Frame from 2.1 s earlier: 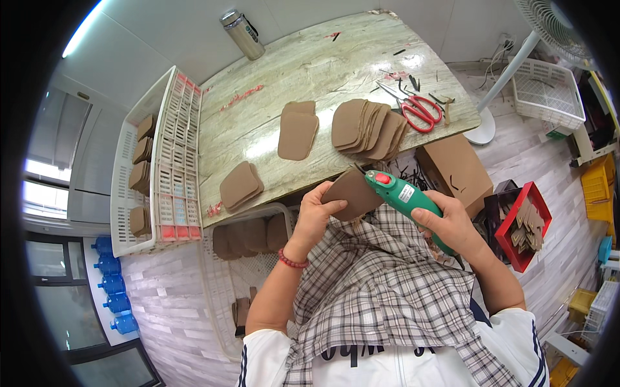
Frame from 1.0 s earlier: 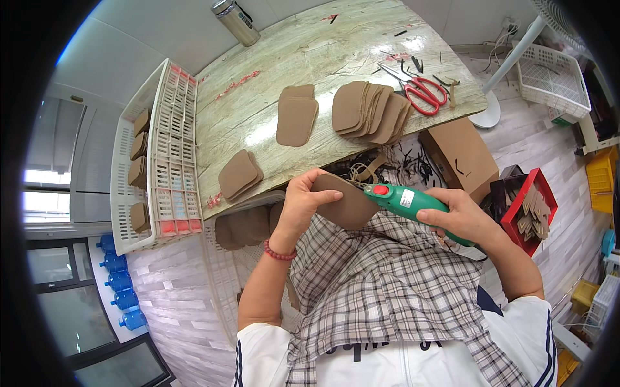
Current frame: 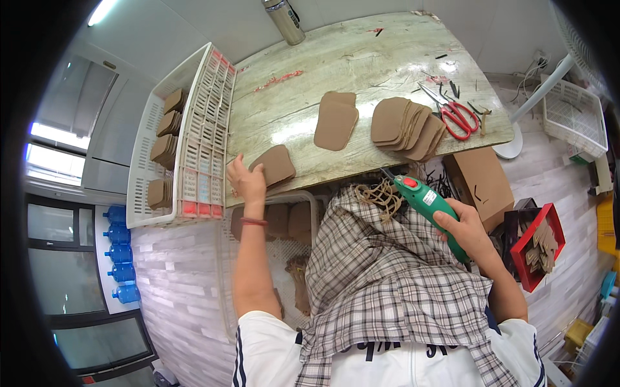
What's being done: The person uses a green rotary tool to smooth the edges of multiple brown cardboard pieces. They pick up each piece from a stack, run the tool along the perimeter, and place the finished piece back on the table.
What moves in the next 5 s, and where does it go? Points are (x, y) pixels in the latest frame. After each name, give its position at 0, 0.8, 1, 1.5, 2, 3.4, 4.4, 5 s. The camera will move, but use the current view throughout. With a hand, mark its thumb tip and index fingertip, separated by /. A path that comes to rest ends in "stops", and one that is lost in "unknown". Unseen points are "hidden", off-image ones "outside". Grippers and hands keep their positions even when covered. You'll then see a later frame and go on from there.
green electric rotary tool: (428, 202) (429, 195) (430, 192) (440, 193) (449, 186) (450, 210) (443, 221) (433, 226)
brown cardboard piece: (335, 126) (346, 130) (340, 138) (364, 125) (386, 137) (390, 192) (365, 204) (377, 219)
left hand: (258, 164)/(243, 156) (342, 138)/(334, 141) (337, 142)/(331, 140) (363, 140)/(356, 126) (387, 152)/(382, 134) (377, 202)/(383, 185) (357, 193)/(350, 180) (372, 211)/(372, 190)
right hand: (435, 214)/(432, 214) (432, 209)/(429, 206) (432, 205)/(430, 204) (444, 206)/(439, 202) (454, 201)/(448, 199) (456, 226)/(453, 219) (451, 235)/(447, 231) (440, 240)/(437, 231)

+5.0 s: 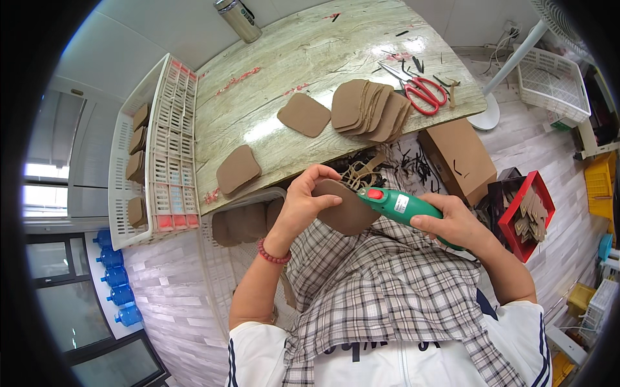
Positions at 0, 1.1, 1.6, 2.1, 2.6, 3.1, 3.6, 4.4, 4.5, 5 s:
green electric rotary tool: (405, 208) (404, 184) (401, 181) (404, 175) (408, 173) (414, 163) (426, 171) (419, 190) (418, 190) (416, 199)
brown cardboard piece: (346, 207) (235, 169) stops
brown cardboard piece: (304, 115) (304, 115) (283, 110) (310, 121) (331, 127) (352, 137) (353, 150) (359, 180) (359, 181) (349, 194)
left hand: (339, 200)/(337, 179) (313, 121)/(276, 125) (291, 120)/(281, 123) (310, 133)/(302, 119) (331, 140)/(326, 123) (354, 153)/(348, 137) (350, 163)/(348, 143) (350, 188)/(357, 169) (349, 189)/(356, 173) (333, 198)/(340, 189)
right hand: (413, 222)/(411, 212) (410, 198)/(407, 194) (407, 195)/(406, 190) (408, 190)/(406, 183) (412, 189)/(410, 182) (419, 178)/(414, 172) (433, 186)/(429, 185) (427, 208)/(427, 197) (428, 207)/(425, 198) (426, 214)/(423, 206)

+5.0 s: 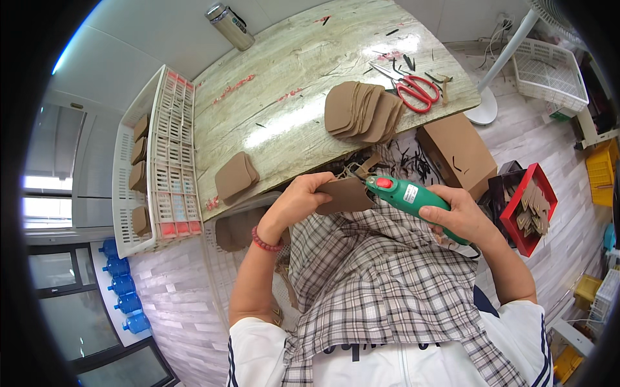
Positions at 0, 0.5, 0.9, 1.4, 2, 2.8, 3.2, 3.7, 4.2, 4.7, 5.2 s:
green electric rotary tool: (411, 197) (405, 202) (399, 202) (394, 203) (391, 185) (420, 183) (412, 177) (405, 169) (413, 162) (423, 154) (430, 184)
brown cardboard piece: (344, 195) (325, 194) (323, 191) (336, 200) (286, 179) (233, 174) stops
brown cardboard piece: (340, 106) (340, 106) (340, 106) (340, 106) (340, 106) (341, 103) (311, 101) (315, 113) (341, 122) (363, 138) (350, 161)
left hand: (330, 200)/(336, 191) (318, 186)/(312, 174) (317, 183)/(315, 176) (332, 192)/(332, 183) (269, 172)/(268, 163) (346, 111)/(322, 116) (314, 112)/(305, 114) (320, 125)/(311, 111) (345, 134)/(337, 122) (365, 152)/(359, 135) (341, 168)/(343, 145)
right hand: (421, 212)/(418, 204) (414, 219)/(413, 208) (406, 221)/(407, 202) (401, 221)/(400, 204) (400, 201)/(397, 193) (424, 196)/(422, 190) (416, 191)/(414, 184) (409, 183)/(406, 179) (416, 177)/(414, 174) (428, 166)/(422, 167) (439, 201)/(433, 191)

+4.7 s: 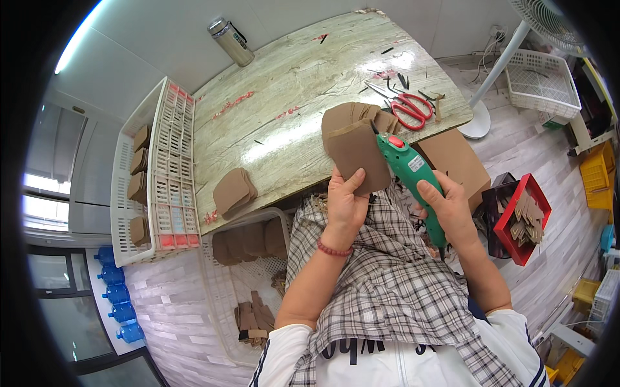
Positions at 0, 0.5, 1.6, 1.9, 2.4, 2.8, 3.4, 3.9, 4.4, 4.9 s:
green electric rotary tool: (415, 171) (422, 200) (408, 211) (405, 217) (400, 220) (390, 217) (394, 200) (408, 202) (409, 198) (401, 183)
brown cardboard piece: (357, 158) (345, 179) (325, 205) (327, 212) (341, 220) (347, 228) (231, 191) stops
brown cardboard piece: (337, 118) (337, 118) (337, 118) (337, 118) (337, 118) (337, 118) (337, 118) (339, 126) (340, 128) (302, 132)
left hand: (360, 170)/(354, 154) (337, 186)/(339, 163) (317, 198)/(312, 188) (321, 205)/(316, 194) (333, 214)/(331, 202) (342, 221)/(334, 171) (214, 185)/(202, 180) (344, 137)/(322, 141) (342, 133)/(322, 135) (310, 140)/(303, 128)
right hand: (420, 183)/(415, 183) (431, 216)/(425, 206) (417, 224)/(414, 221) (415, 229)/(411, 225) (409, 234)/(408, 229) (400, 230)/(399, 227) (402, 211)/(401, 214) (414, 214)/(411, 207) (415, 210)/(412, 208) (405, 196)/(404, 197)

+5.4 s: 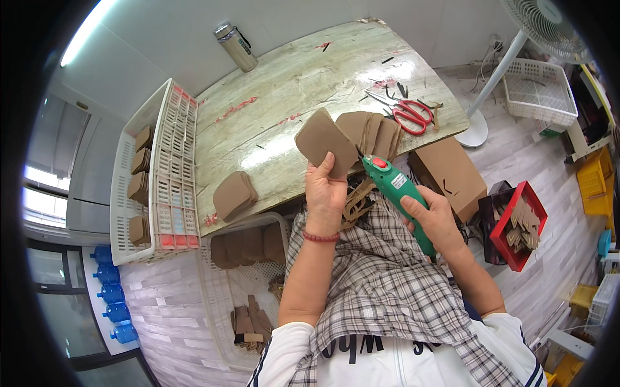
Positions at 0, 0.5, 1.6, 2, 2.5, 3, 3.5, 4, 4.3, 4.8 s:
green electric rotary tool: (399, 188) (402, 181) (409, 210) (403, 208) (403, 216) (400, 220) (388, 218) (393, 200) (407, 201) (418, 201)
brown cardboard piece: (325, 143) (345, 155) (351, 198) (350, 209) (328, 208) (336, 217) (343, 228) (224, 191) (232, 192) (232, 192)
left hand: (329, 154)/(322, 141) (351, 166)/(344, 150) (339, 207)/(346, 187) (338, 216)/(347, 201) (319, 203)/(314, 193) (330, 210)/(327, 199) (340, 224)/(339, 209) (213, 189)/(206, 182) (295, 163)/(279, 157) (353, 141)/(327, 139)
right hand: (404, 199)/(401, 203) (408, 191)/(405, 194) (417, 226)/(417, 215) (410, 222)/(408, 218) (412, 227)/(409, 225) (408, 232)/(407, 231) (395, 229)/(396, 228) (400, 211)/(399, 213) (412, 212)/(410, 212) (422, 213)/(421, 211)

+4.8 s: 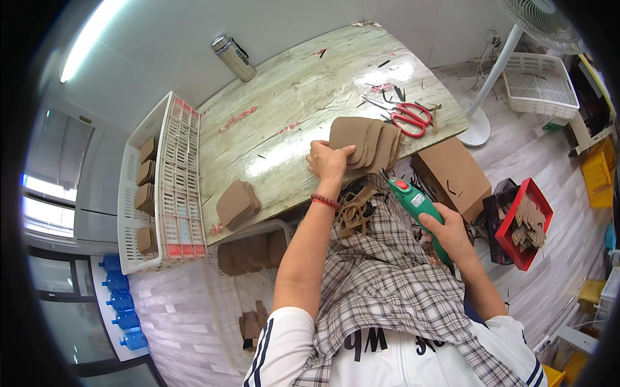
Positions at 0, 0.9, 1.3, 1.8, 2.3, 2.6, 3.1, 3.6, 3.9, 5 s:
green electric rotary tool: (418, 205) (396, 195) (396, 195) (400, 184) (418, 198) (416, 216) (407, 211) (402, 220) (399, 226) (377, 226)
brown cardboard piece: (348, 139) (309, 148) (322, 153) (346, 166) (346, 184) (344, 195) (352, 209) (323, 216) (324, 223) (341, 245)
left hand: (352, 148)/(327, 147) (312, 157)/(304, 144) (325, 160)/(317, 148) (349, 174)/(343, 159) (343, 193)/(343, 173) (336, 202)/(340, 180) (343, 217)/(349, 199) (315, 212)/(310, 203) (315, 217)/(310, 208) (340, 239)/(347, 206)
right hand: (422, 218)/(421, 215) (400, 207)/(400, 206) (399, 206)/(398, 206) (405, 196)/(403, 197) (426, 211)/(422, 212) (423, 230)/(422, 218) (413, 226)/(412, 218) (410, 231)/(407, 229) (407, 236)/(404, 234) (385, 237)/(384, 234)

